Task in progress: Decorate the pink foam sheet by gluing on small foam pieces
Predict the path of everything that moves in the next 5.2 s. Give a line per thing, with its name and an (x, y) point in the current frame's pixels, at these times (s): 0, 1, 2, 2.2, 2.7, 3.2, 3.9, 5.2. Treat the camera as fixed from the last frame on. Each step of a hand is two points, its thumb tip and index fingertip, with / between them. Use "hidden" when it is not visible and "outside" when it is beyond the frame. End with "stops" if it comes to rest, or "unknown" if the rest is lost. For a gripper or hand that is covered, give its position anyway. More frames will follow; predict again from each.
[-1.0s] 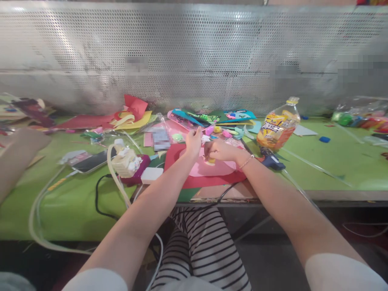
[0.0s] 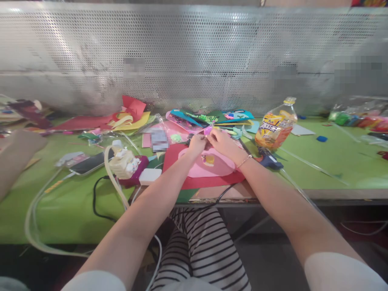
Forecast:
clear strip of small pink decorations: (204, 136) (207, 134) (203, 134) (193, 134) stops
left hand: (210, 138)/(210, 143) (204, 126)/(207, 140) (200, 131)/(200, 135) (194, 133)/(195, 133) stops
right hand: (209, 136)/(212, 141) (212, 133)/(215, 141) (212, 136)/(209, 139) (209, 144)/(204, 145) (205, 158)/(208, 160) (206, 155)/(201, 158) (206, 161)/(201, 162) (201, 161)/(194, 153)

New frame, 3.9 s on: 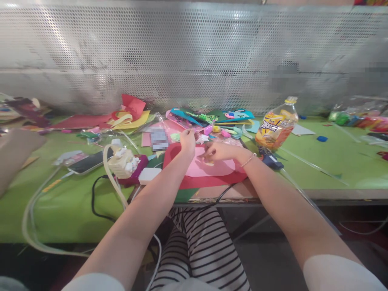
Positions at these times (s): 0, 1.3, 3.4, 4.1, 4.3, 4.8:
right hand: (206, 160)/(201, 161) (201, 160)/(194, 152) (203, 158)/(194, 152) (204, 156)/(200, 161) (204, 160)/(202, 164) (208, 157)/(205, 162)

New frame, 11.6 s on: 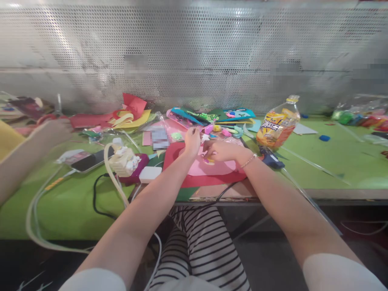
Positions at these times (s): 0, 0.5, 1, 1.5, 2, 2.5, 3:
clear strip of small pink decorations: (194, 129) (198, 131) (205, 131) (206, 128) (206, 130) (206, 129) (203, 133)
left hand: (198, 128)/(200, 133) (202, 130)/(203, 136) (209, 129)/(208, 140) (198, 120)/(200, 136) (201, 123)/(204, 137) (203, 130)/(204, 140) (201, 131)/(204, 139)
right hand: (210, 156)/(209, 164) (210, 140)/(209, 142) (209, 139)/(210, 144) (218, 126)/(213, 127) (209, 135)/(207, 138) (214, 131)/(207, 130) (211, 140)/(205, 142)

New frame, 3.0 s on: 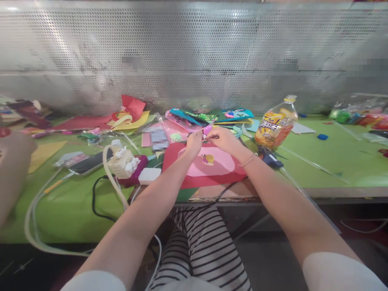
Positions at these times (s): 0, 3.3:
right hand: (210, 140)/(204, 142) (209, 162)/(202, 152)

